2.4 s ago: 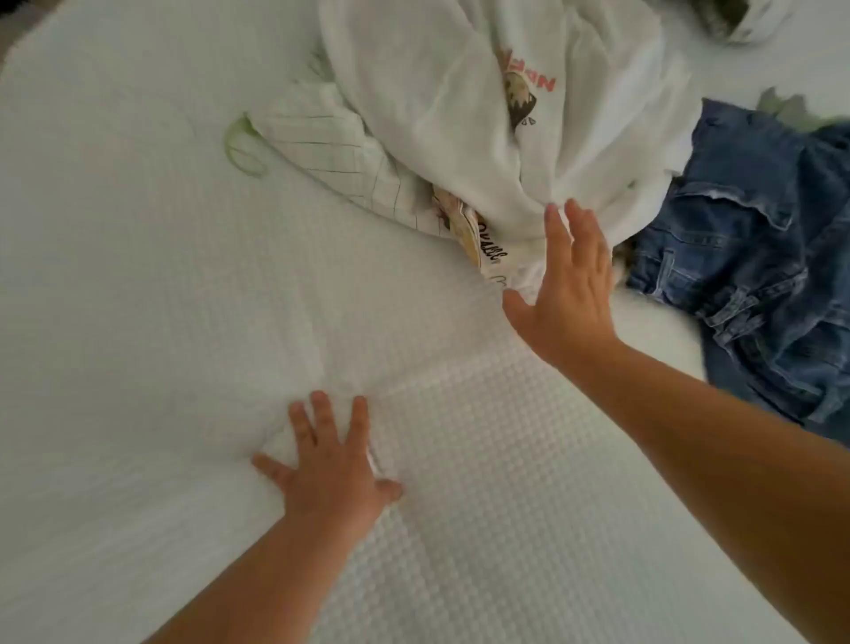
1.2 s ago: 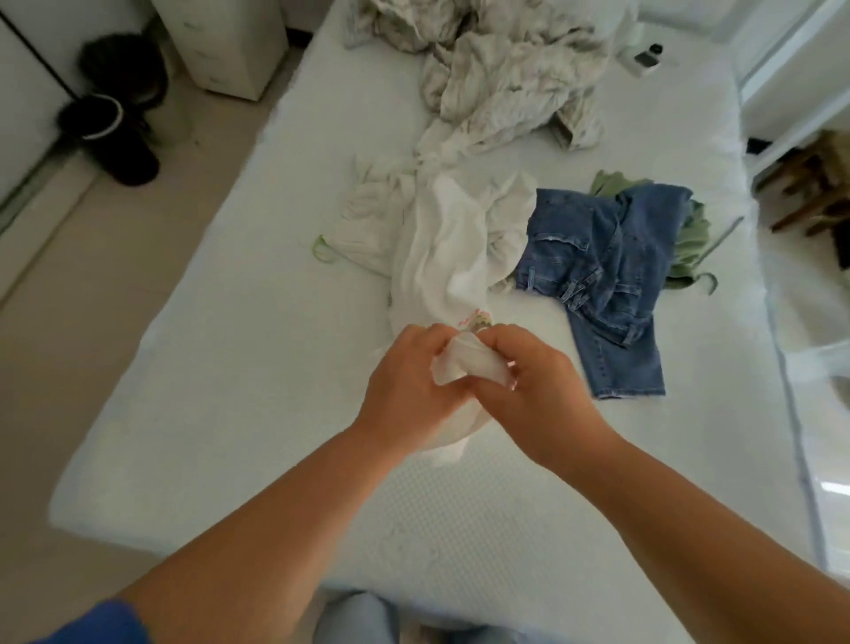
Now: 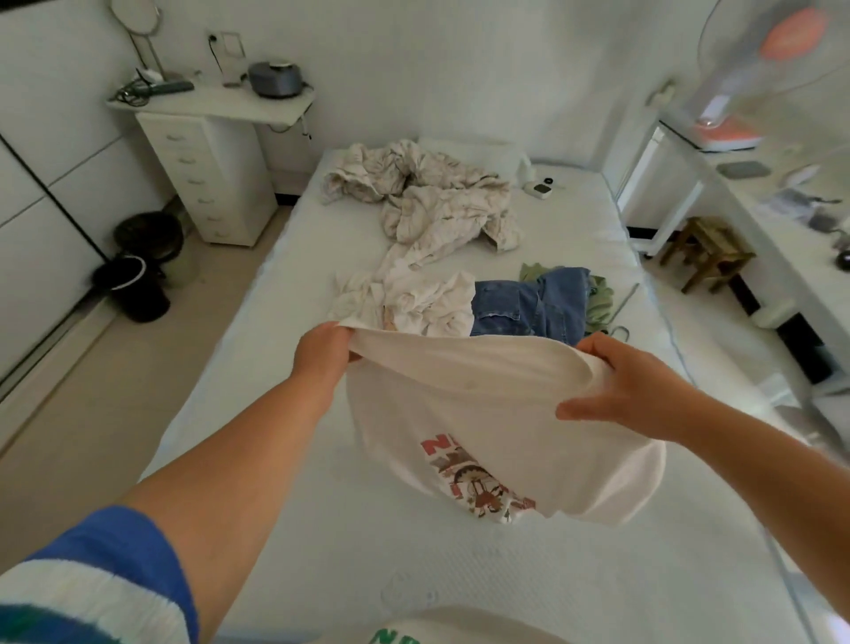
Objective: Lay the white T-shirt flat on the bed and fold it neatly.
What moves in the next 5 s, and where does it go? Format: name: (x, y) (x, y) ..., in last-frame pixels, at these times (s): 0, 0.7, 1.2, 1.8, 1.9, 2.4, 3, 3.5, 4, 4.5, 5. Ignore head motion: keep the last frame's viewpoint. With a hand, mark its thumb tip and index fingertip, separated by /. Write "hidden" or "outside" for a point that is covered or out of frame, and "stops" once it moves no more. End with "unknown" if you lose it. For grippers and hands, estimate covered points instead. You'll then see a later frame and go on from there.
white T-shirt with cartoon print: (498, 425) (545, 420) (551, 463) (545, 453) (548, 453) (566, 447) (532, 441) (504, 446) (548, 523) (541, 505) (496, 529)
left hand: (346, 338)/(359, 338) (456, 281)/(448, 277) (457, 346)/(470, 344) (489, 408)/(495, 396) (487, 419)/(491, 398) (522, 329)/(526, 335) (440, 278)/(456, 289) (415, 359)/(384, 329) (350, 328)/(346, 320) (384, 357)/(376, 336) (334, 318)/(330, 328)
right hand: (546, 409)/(563, 369) (666, 315)/(677, 289) (660, 370)/(659, 370) (687, 352)/(686, 364) (681, 345)/(676, 356) (687, 366)/(669, 381) (672, 372)/(669, 355) (746, 330)/(739, 332) (700, 458)/(754, 444) (792, 408)/(781, 424) (711, 537)/(734, 521)

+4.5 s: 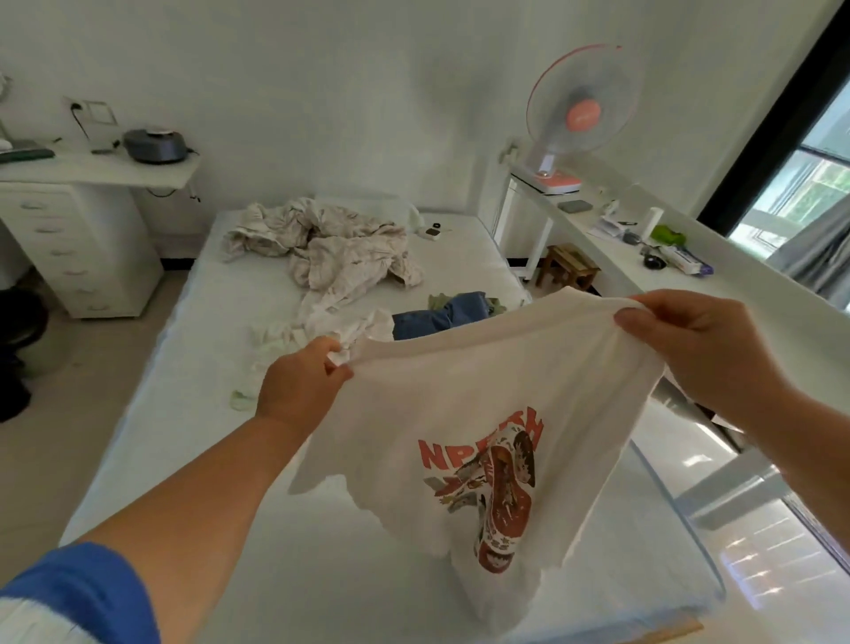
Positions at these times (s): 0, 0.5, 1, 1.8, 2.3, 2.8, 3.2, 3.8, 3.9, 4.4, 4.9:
white T-shirt with cartoon print: (491, 445) (462, 475) (531, 434) (500, 531) (380, 542) (344, 540) (329, 538) (333, 538) (327, 537) (328, 538) (321, 534)
left hand: (348, 359)/(337, 345) (304, 329)/(301, 339) (465, 336)/(440, 380) (371, 507)/(378, 534) (181, 558)/(189, 577) (111, 574)/(113, 593) (137, 623)/(140, 637) outside outside outside outside
right hand: (609, 309)/(603, 312) (598, 421)/(607, 405) (731, 299)/(727, 301) (530, 357)/(525, 354) (323, 380)/(327, 381) (238, 409)/(244, 396) (198, 523)/(190, 509) (159, 550)/(131, 541) (127, 585)/(101, 584) (117, 596)/(118, 591) outside

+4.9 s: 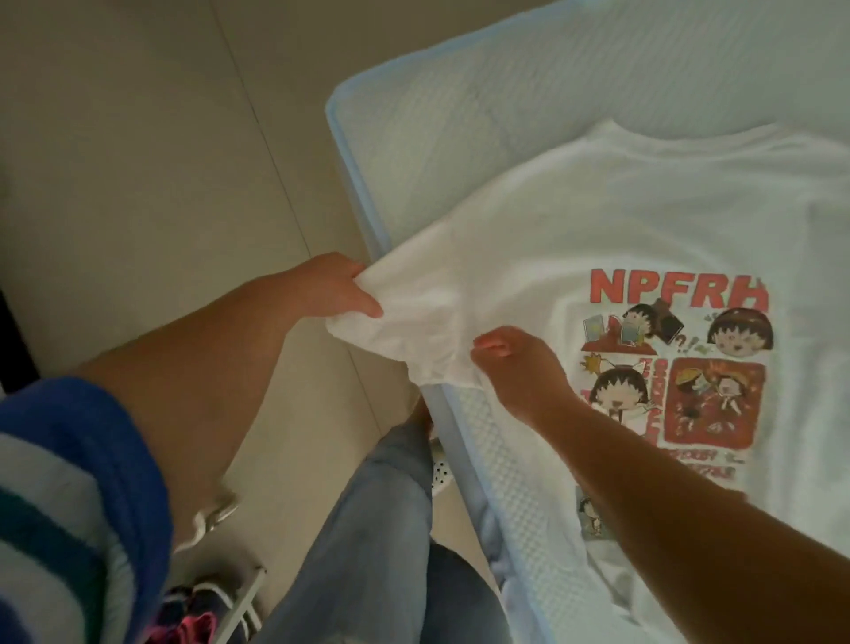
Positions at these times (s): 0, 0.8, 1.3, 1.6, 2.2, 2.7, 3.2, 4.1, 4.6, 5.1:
white T-shirt with cartoon print: (657, 398) (652, 401) (642, 405) (642, 405) (686, 392) (706, 479) (700, 532) (705, 546) (682, 557) (691, 555)
left hand: (385, 312)/(378, 294) (350, 291)/(332, 290) (433, 394)/(423, 385) (591, 515)/(587, 506) (836, 593)/outside outside outside outside outside outside
right hand: (471, 349)/(466, 342) (383, 392)/(384, 401) (490, 573)/(486, 579) outside outside outside outside outside outside outside

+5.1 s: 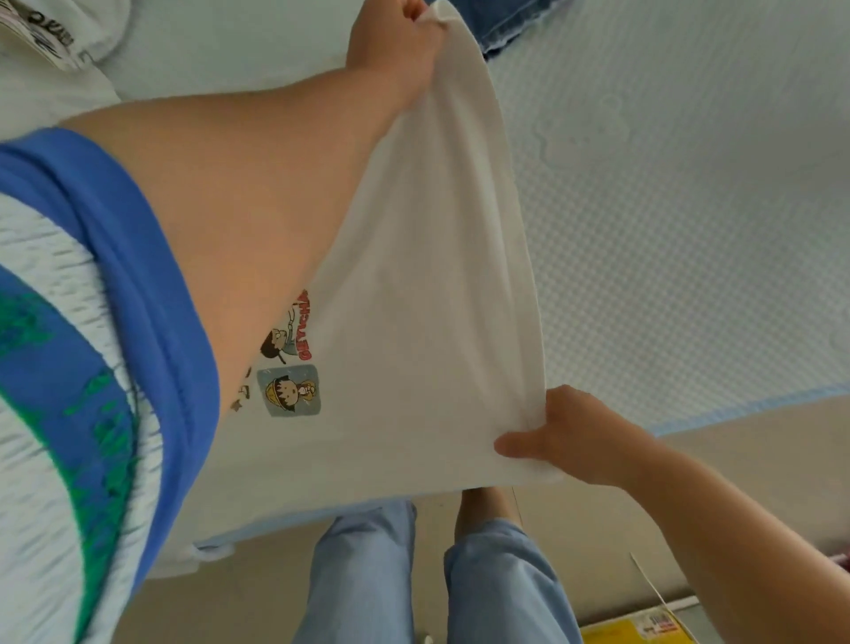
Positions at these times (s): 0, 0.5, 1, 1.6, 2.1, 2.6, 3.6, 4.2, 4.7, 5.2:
white T-shirt with cartoon print: (339, 305) (204, 333) (194, 340) (215, 360) (211, 382) (226, 359) (223, 390) (226, 377) (191, 388) (191, 388)
left hand: (428, 29)/(417, 34) (409, 331)/(417, 321) (379, 479)/(389, 481) (362, 487)/(367, 500) (399, 518)/(397, 528) (218, 536)/(214, 530) (109, 592)/(108, 605) (219, 569)/(220, 584) (4, 566)/(2, 585) outside
right hand: (487, 440)/(514, 436) (484, 439)/(494, 404) (497, 461)/(493, 457) (506, 469)/(503, 479) (507, 511)/(492, 521) (495, 495)/(503, 464) (515, 517)/(504, 539) (512, 522)/(520, 522) (254, 473)/(253, 476) (10, 169)/(45, 147)

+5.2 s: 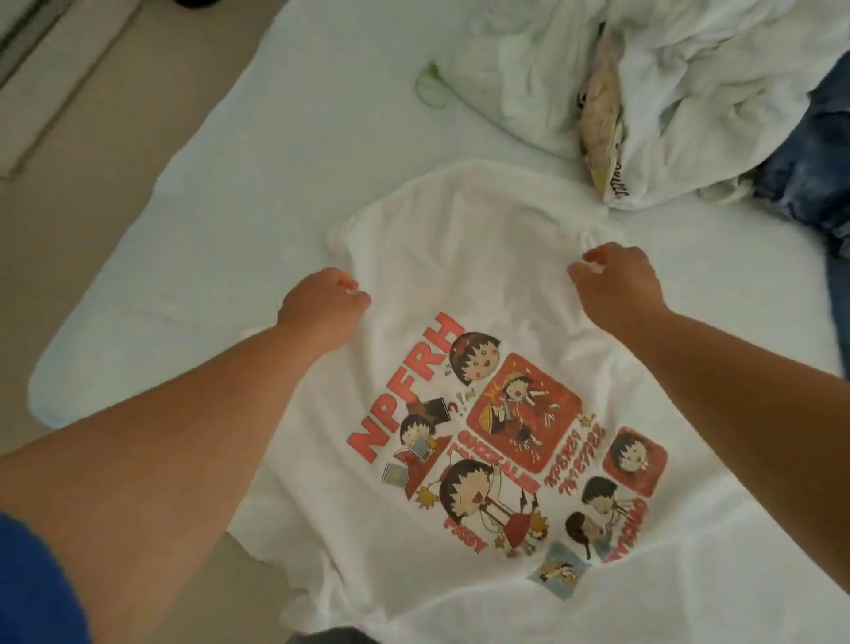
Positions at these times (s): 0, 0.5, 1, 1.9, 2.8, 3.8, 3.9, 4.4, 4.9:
white T-shirt with cartoon print: (505, 465) (488, 415) (467, 356) (479, 406) (438, 409) (380, 421) (385, 423) (362, 430) (334, 428)
left hand: (362, 290)/(356, 280) (385, 219)/(372, 218) (339, 176)/(326, 175) (323, 271)/(298, 242) (204, 397)/(201, 422) (149, 519)/(137, 537) (161, 536)/(161, 531) (134, 575)/(136, 572) (115, 466)/(114, 472)
right hand: (574, 255)/(584, 250) (550, 224)/(559, 187) (531, 103)/(549, 65) (545, 225)/(564, 231) (309, 263)/(294, 248) (237, 590)/(249, 601) (235, 599)/(244, 605) (221, 576)/(244, 565) (237, 544)/(241, 542)

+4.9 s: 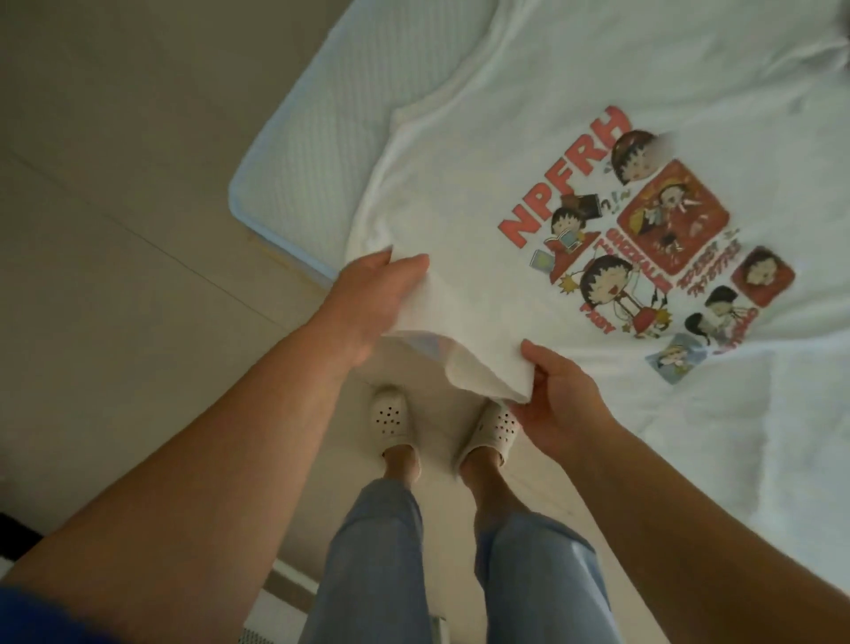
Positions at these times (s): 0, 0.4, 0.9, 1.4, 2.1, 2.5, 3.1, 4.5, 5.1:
white T-shirt with cartoon print: (644, 252) (676, 228) (675, 229) (660, 234) (663, 233) (652, 245) (631, 219) (653, 255) (700, 287)
left hand: (428, 259)/(433, 263) (527, 131)/(505, 136) (525, 131)/(522, 128) (549, 136)/(534, 94) (551, 80)/(538, 89) (556, 82)/(548, 87) (418, 194)/(396, 189) (622, 301)/(639, 290) (658, 378)/(651, 356)
right hand: (513, 348)/(508, 348) (600, 209)/(592, 209) (578, 216)/(628, 170) (585, 177)/(614, 151) (629, 186)/(627, 178) (629, 191)/(645, 186) (585, 141)/(595, 149) (626, 454)/(649, 446) (696, 503)/(684, 486)

